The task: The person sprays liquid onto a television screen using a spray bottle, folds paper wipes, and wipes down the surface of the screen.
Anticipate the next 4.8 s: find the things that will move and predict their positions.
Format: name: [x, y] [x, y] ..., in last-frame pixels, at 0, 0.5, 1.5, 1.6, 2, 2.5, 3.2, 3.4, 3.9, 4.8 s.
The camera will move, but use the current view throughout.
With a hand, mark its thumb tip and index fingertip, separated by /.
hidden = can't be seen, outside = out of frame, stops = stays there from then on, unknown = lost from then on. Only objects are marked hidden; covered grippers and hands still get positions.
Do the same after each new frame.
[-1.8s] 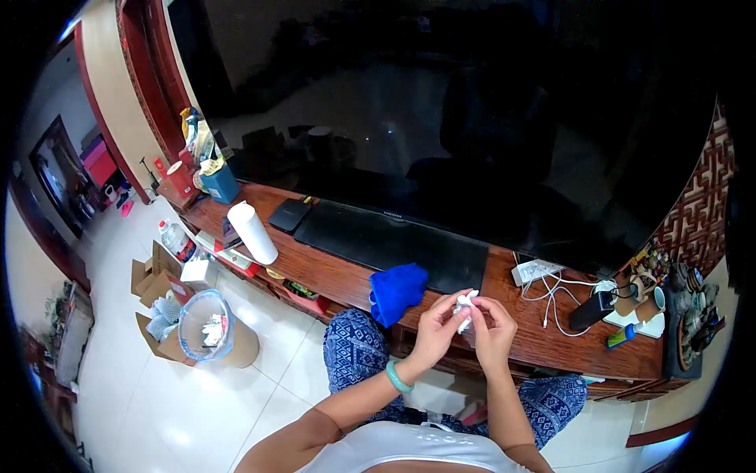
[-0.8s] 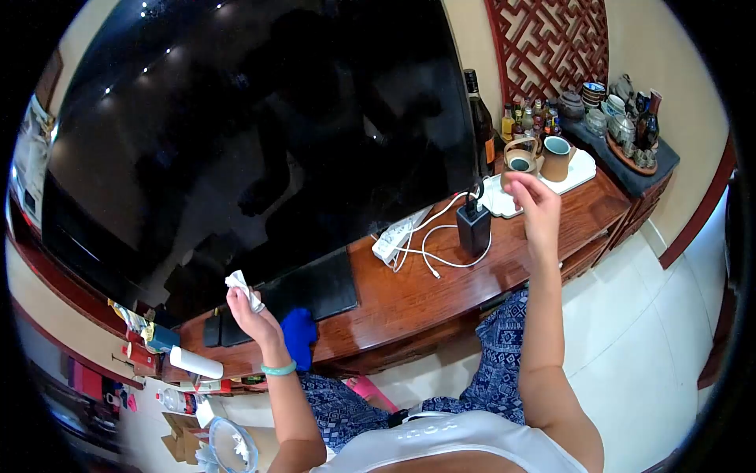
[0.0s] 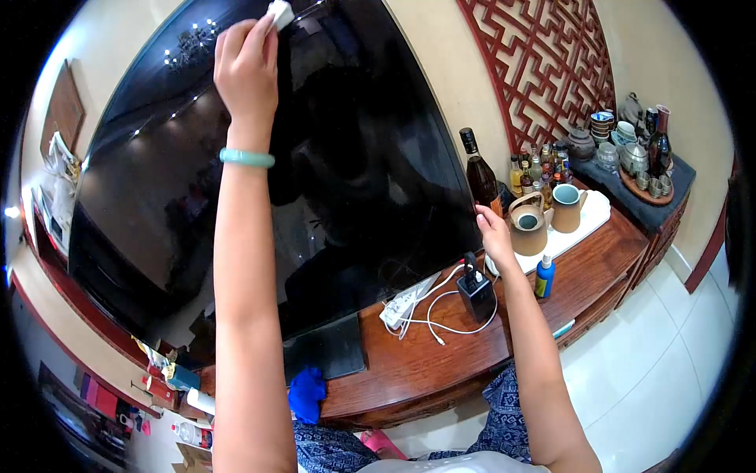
folded white paper wipe: [280, 14] [417, 154] [380, 101] [402, 116] [396, 91] [447, 205] [446, 171] [413, 72] [462, 209] [470, 227]
left hand: [275, 23]/[272, 8] [409, 171]/[418, 157] [371, 116]/[377, 99] [395, 134]/[404, 116] [384, 104]/[396, 90] [433, 222]/[440, 210] [435, 181]/[443, 165] [394, 82]/[407, 74] [453, 228]/[461, 211] [465, 242]/[471, 231]

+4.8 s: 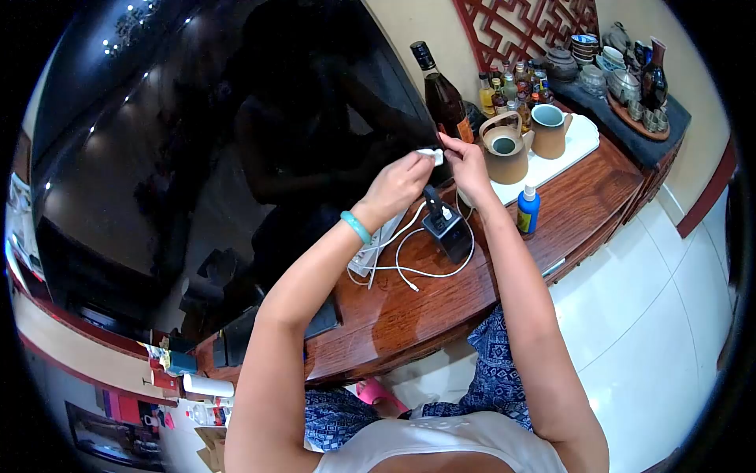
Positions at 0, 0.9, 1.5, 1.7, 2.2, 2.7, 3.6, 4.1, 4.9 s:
folded white paper wipe: [432, 156] [354, 234] [358, 222] [402, 179] [303, 253] [414, 157] [405, 145] [326, 193] [317, 111]
left hand: [428, 173]/[433, 160] [348, 247]/[353, 238] [351, 235]/[356, 222] [391, 193]/[395, 182] [293, 264]/[302, 250] [403, 175]/[407, 161] [398, 159]/[402, 145] [313, 210]/[323, 191] [308, 128]/[311, 113]

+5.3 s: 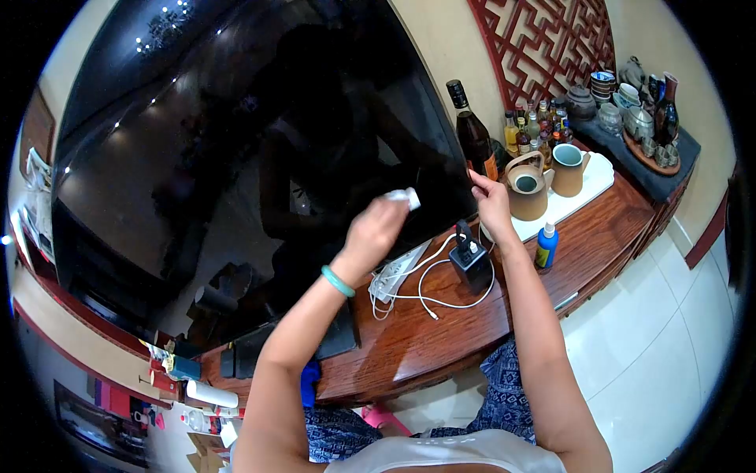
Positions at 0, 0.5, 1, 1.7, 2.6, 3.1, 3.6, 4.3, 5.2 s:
folded white paper wipe: [406, 197] [323, 86] [368, 106] [403, 96] [453, 207] [370, 266] [291, 308] [302, 357] [271, 222]
left hand: [398, 215]/[406, 200] [324, 105]/[326, 84] [359, 126]/[366, 105] [378, 83]/[384, 69] [459, 230]/[462, 220] [367, 278]/[371, 267] [287, 313]/[288, 308] [293, 355]/[295, 338] [291, 312]/[290, 315]
right hand: [471, 186]/[465, 167] [472, 186]/[466, 165] [473, 187]/[467, 166] [473, 186]/[466, 165] [474, 186]/[467, 165] [473, 186]/[467, 165] [472, 183]/[467, 164] [330, 334]/[330, 310] [281, 221]/[261, 217]

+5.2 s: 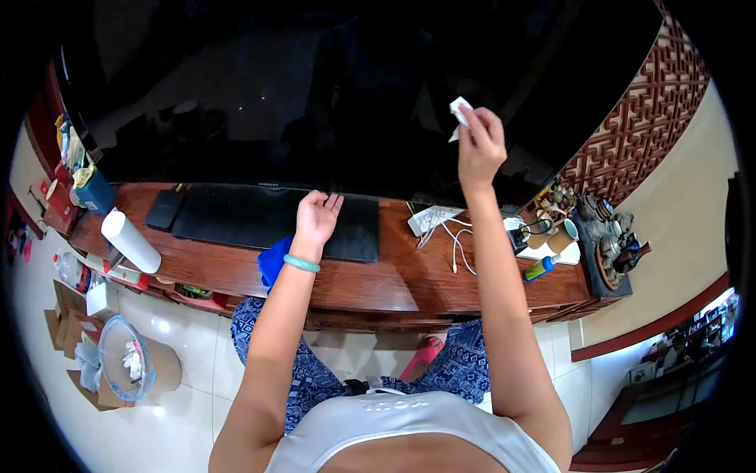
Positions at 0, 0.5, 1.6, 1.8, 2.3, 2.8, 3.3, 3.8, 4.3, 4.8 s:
folded white paper wipe: [461, 114] [396, 185] [360, 139] [347, 168] [343, 20] [295, 154] [230, 147] [184, 86] [257, 185] [244, 161]
left hand: [323, 191]/[320, 193] [317, 192]/[320, 187] [315, 190]/[320, 186] [315, 192]/[320, 187] [314, 193]/[319, 190] [287, 193]/[297, 181] [244, 199]/[260, 181] stops
right hand: [465, 120]/[466, 104] [409, 191]/[406, 186] [371, 150]/[362, 134] [360, 178]/[349, 164] [354, 30]/[344, 13] [309, 159]/[303, 153] [243, 158]/[233, 146] [198, 94]/[185, 83] [273, 191]/[257, 181] [258, 172]/[244, 157]

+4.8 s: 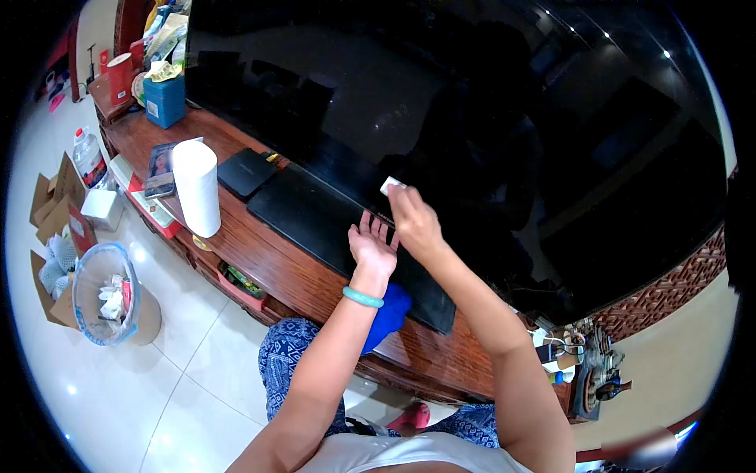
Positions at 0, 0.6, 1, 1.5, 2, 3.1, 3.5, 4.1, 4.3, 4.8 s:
folded white paper wipe: [390, 187] [391, 206] [423, 243] [491, 325] [494, 386] [645, 264] [712, 194] [681, 223] [653, 247] [692, 209]
left hand: [351, 221]/[369, 206] [350, 219]/[369, 205] [352, 217]/[370, 205] [370, 220]/[357, 208] [502, 382]/[504, 357] [645, 262]/[652, 257] [710, 195]/[717, 188] [678, 217]/[685, 222] [649, 239]/[657, 246] [691, 203]/[695, 206]
right hand: [398, 206]/[394, 183] [398, 227]/[394, 203] [431, 258]/[431, 245] [499, 329]/[497, 319] [490, 376]/[499, 361] [626, 313]/[636, 309] [643, 275]/[629, 265] [648, 284]/[628, 279] stops

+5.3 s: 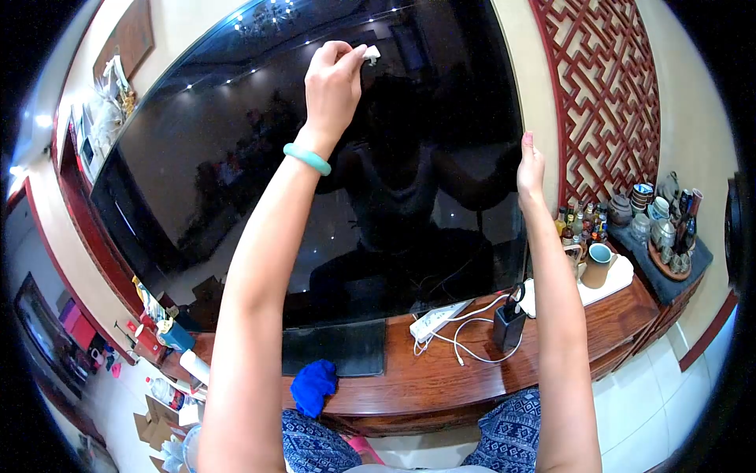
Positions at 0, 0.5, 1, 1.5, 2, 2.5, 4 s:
folded white paper wipe: [371, 54] [388, 55] [418, 161] [386, 149] [410, 115] [460, 222] [497, 135]
left hand: [361, 55]/[365, 44] [381, 55]/[381, 49] [406, 163]/[416, 155] [378, 156]/[380, 146] [401, 123]/[406, 108] [449, 229]/[459, 217] [484, 140]/[493, 131]
right hand: [528, 128]/[511, 148] [527, 127]/[511, 145] [526, 127]/[510, 143] [529, 127]/[513, 147] [529, 127]/[516, 140] [530, 127]/[513, 146] [528, 135]/[512, 132]

